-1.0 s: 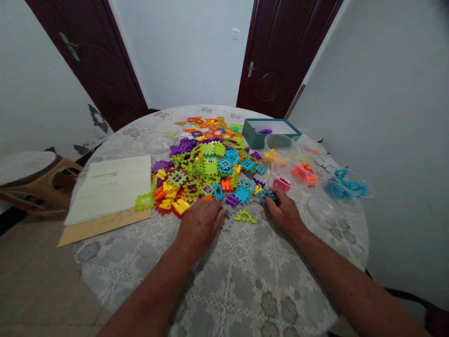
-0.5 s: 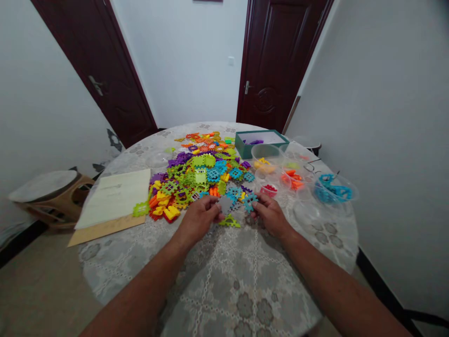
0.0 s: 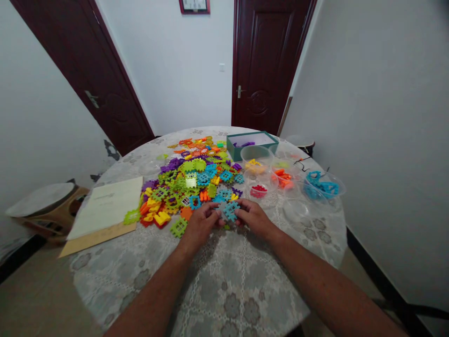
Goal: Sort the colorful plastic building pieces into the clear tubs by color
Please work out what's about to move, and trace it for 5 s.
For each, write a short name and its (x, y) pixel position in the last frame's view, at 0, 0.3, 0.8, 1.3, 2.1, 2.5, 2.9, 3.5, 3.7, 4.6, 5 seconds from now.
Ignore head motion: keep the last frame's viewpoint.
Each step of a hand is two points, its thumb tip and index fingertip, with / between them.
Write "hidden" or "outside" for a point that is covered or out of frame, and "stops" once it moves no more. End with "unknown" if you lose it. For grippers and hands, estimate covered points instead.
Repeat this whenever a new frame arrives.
blue lattice square piece: (231, 212) (232, 211) (235, 208) (229, 199) (222, 204) (223, 203) (225, 206) (281, 171) (325, 168) hidden hidden
solid blue square piece: (224, 194) (224, 194) (224, 194) (219, 202) (216, 205) (217, 207) (219, 206) (272, 168) (319, 165) hidden hidden
gray square pieces: (220, 212) (212, 209) (205, 211) (210, 215) (213, 218) (215, 220) (217, 220) (206, 210) (207, 209) (198, 206) (200, 207)
left hand: (222, 210)/(222, 207) (208, 208)/(210, 205) (203, 207)/(206, 205) (208, 213)/(212, 210) (211, 218)/(214, 211) (211, 218)/(214, 214) (211, 218)/(214, 214) (203, 210)/(204, 204) (202, 209)/(203, 202) (195, 209)/(201, 201) (197, 210)/(200, 197)
right hand: (234, 212)/(230, 207) (235, 211)/(231, 208) (239, 210)/(234, 200) (234, 203)/(231, 193) (225, 206)/(221, 200) (225, 202)/(224, 201) (222, 208)/(225, 210) (283, 174)/(281, 171) (327, 169)/(327, 166) (231, 209)/(227, 202) (222, 209)/(223, 206)

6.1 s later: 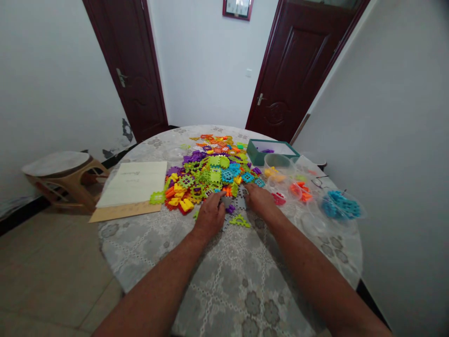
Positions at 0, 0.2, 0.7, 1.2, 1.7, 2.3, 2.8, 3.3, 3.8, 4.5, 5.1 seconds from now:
gray square pieces: (227, 201) (226, 201) (225, 200) (227, 199) (220, 195) (225, 200) (215, 193) (217, 194) (216, 192) (215, 192) (228, 200)
small purple piece: (230, 209) (230, 209) (230, 209) (230, 209) (230, 209) (230, 208) (231, 207) (248, 184) (254, 169) hidden hidden
left hand: (222, 204)/(227, 194) (222, 204)/(227, 193) (221, 203)/(225, 191) (226, 203)/(224, 189) (221, 196)/(218, 185) (225, 201)/(223, 188) (214, 194)/(212, 183) (217, 195)/(215, 184) (216, 194)/(214, 184) (215, 194)/(213, 183) (230, 203)/(231, 191)
right hand: (248, 195)/(244, 190) (246, 196)/(243, 188) (249, 190)/(250, 190) (233, 202)/(233, 196) (242, 206)/(241, 197) (231, 211)/(228, 193) (231, 211)/(227, 203) (251, 184)/(245, 184) (257, 171)/(254, 170) (232, 210)/(233, 203) (232, 205)/(237, 197)

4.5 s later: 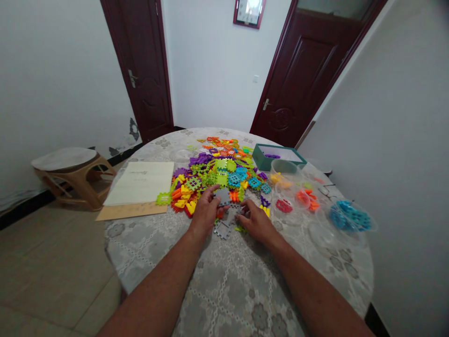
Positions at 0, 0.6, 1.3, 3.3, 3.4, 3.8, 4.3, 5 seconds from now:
gray square pieces: (222, 196) (235, 205) (219, 194) (233, 205) (238, 203) (331, 207) (341, 222) (323, 231)
purple triangle piece: (265, 201) (265, 201) (265, 201) (265, 201) (265, 201) (265, 201) (265, 201) (254, 210)
left hand: (223, 197)/(220, 186) (238, 207)/(238, 195) (221, 194)/(215, 183) unknown
right hand: (238, 215)/(239, 208) (240, 210)/(244, 202) (224, 241)/(221, 222) (238, 207)/(240, 201) (247, 203)/(246, 196) (334, 212)/(332, 194) (352, 223)/(346, 205) (262, 216)/(263, 199)

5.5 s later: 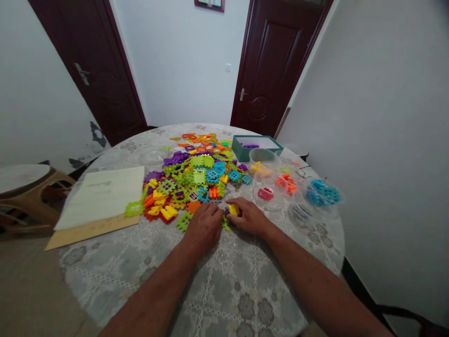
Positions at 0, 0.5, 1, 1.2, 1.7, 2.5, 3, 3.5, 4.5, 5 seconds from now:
yellow ridged piece: (234, 210) (247, 196) (243, 195) (238, 198) (233, 198) (269, 156) (264, 166) stops
purple triangle piece: (227, 213) (232, 217) (233, 211) (227, 201) (220, 198) (222, 197) (235, 199) (259, 139) hidden hidden
left hand: (220, 220)/(224, 219) (224, 220)/(232, 211) (222, 213)/(227, 209) (219, 210)/(221, 208) (214, 207)/(217, 209) (216, 201)/(220, 203) (225, 203)/(230, 204) (214, 198)/(218, 200) (213, 209)/(212, 194) (214, 211)/(212, 193)
right hand: (229, 214)/(226, 202) (237, 195)/(239, 199) (238, 196)/(241, 201) (244, 196)/(240, 199) (239, 200)/(238, 198) (273, 159)/(272, 157) (238, 202)/(234, 200) (263, 144)/(262, 141) (230, 166)/(235, 168) (225, 191)/(227, 189)

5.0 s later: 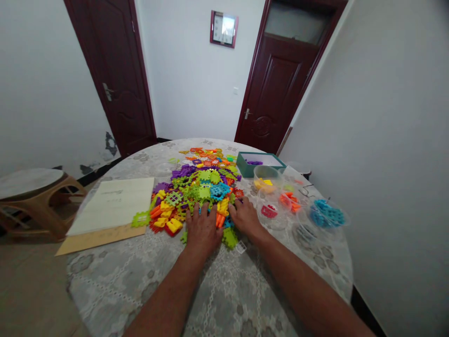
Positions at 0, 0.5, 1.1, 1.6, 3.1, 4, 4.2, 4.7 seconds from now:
green toothed pieces: (230, 238) (230, 238) (230, 238) (230, 238) (230, 238) (230, 238) (230, 238) (232, 216)
left hand: (218, 226)/(217, 207) (217, 217)/(222, 208) (230, 228)/(234, 221) (222, 220)/(232, 215) (222, 215)/(225, 209) (230, 218)/(232, 216) (233, 222)/(235, 216) (226, 210)/(225, 209)
right hand: (230, 206)/(232, 204) (246, 217)/(238, 209) (248, 237)/(245, 225) (252, 229)/(248, 228) (244, 238)/(242, 234) (249, 232)/(246, 228) (249, 228)/(248, 226) (238, 223)/(236, 218)

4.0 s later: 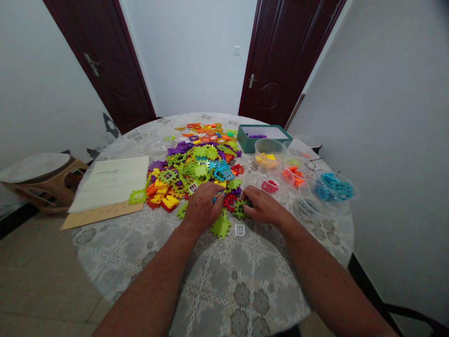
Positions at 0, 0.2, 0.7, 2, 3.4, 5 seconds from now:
green toothed pieces: (222, 226) (222, 226) (221, 193) (212, 195) (199, 186) (220, 190)
left hand: (223, 195)/(226, 192) (227, 198)/(230, 192) (219, 187)/(219, 186) (221, 200)/(222, 179) (200, 180)/(198, 175) (227, 192)/(223, 182)
right hand: (246, 207)/(243, 203) (245, 203)/(244, 201) (232, 199)/(231, 194) (228, 207)/(224, 195) (223, 221)/(224, 220) (229, 202)/(228, 193)

